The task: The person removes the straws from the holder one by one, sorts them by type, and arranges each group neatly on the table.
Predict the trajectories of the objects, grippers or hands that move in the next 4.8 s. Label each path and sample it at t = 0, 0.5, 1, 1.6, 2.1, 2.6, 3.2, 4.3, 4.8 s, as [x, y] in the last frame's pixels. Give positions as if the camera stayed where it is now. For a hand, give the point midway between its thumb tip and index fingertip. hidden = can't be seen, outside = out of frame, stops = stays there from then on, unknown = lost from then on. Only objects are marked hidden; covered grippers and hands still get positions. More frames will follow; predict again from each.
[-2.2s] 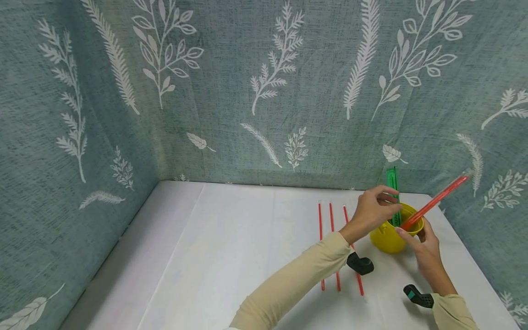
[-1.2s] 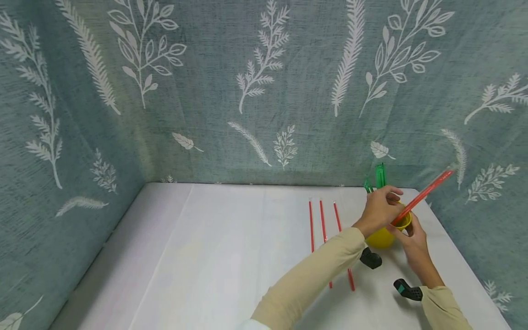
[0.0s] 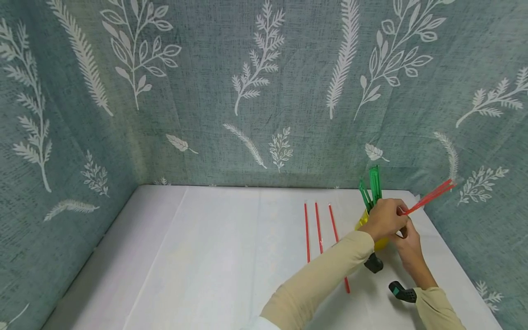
red wrapped straw: [419, 203] [410, 194] [411, 182] [394, 171] [376, 167] [358, 176] [345, 187] [321, 210] [312, 218]
left hand: [398, 213] [396, 204] [400, 189] [386, 174] [370, 168] [352, 173] [339, 180] [316, 200] [307, 209]

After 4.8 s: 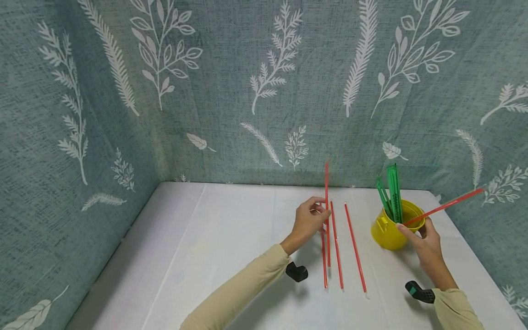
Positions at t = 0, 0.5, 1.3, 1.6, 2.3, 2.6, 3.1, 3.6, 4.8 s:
red wrapped straw: [328, 215] [320, 225] [315, 233] [314, 236] [315, 241] [315, 242] [315, 242] [313, 238] [313, 238]
left hand: [323, 206] [316, 215] [308, 224] [307, 227] [307, 228] [306, 229] [305, 230] [314, 220] [362, 208]

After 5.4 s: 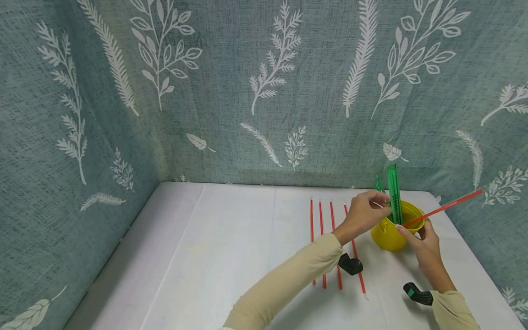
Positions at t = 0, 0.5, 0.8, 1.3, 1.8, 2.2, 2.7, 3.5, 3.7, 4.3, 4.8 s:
red wrapped straw: [442, 209] [442, 209] [442, 209] [442, 209] [447, 215] [443, 213] [425, 200] [418, 187] [415, 184] [393, 174] [369, 175]
left hand: [382, 205] [396, 204] [403, 204] [420, 208] [421, 218] [421, 219] [412, 206] [410, 192] [407, 186] [386, 171] [361, 171]

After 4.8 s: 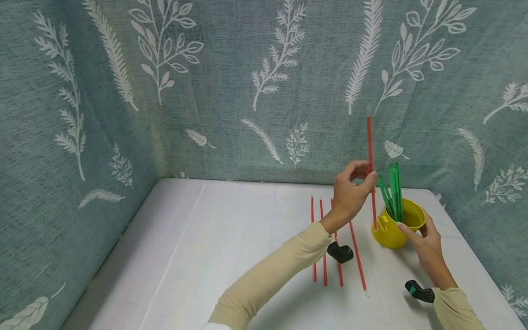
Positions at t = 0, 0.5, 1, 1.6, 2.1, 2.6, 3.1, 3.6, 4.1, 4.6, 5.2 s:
red wrapped straw: [372, 173] [341, 189] [323, 199] [316, 206] [311, 212] [309, 218] [309, 226] [309, 239] [313, 240] [319, 234] [319, 234]
left hand: [364, 169] [337, 181] [319, 187] [312, 194] [306, 198] [301, 206] [298, 213] [298, 224] [299, 225] [299, 218] [315, 203]

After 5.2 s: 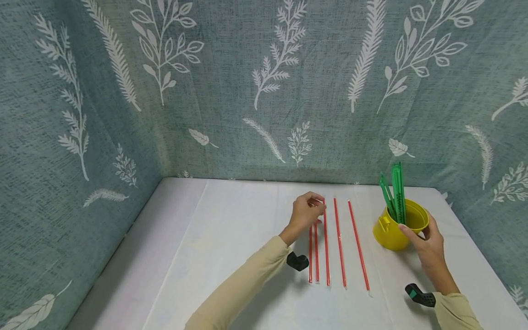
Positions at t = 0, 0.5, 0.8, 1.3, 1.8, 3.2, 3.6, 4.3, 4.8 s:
green wrapped straw: [388, 197] [388, 197] [388, 197] [388, 197] [388, 197] [388, 199] [385, 197] [377, 189] [367, 185]
left hand: [318, 202] [340, 194] [349, 192] [362, 193] [370, 191] [376, 191] [370, 182] [358, 168] [344, 161]

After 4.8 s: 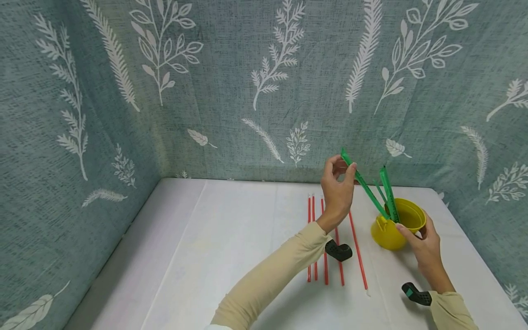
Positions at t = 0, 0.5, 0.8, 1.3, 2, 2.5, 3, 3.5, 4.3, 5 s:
green wrapped straw: [365, 185] [354, 188] [349, 193] [335, 199] [319, 208] [310, 215] [303, 221] [300, 225] [302, 229] [300, 234]
left hand: [342, 161] [334, 162] [330, 165] [317, 169] [304, 177] [297, 182] [293, 188] [293, 193] [296, 200] [293, 206]

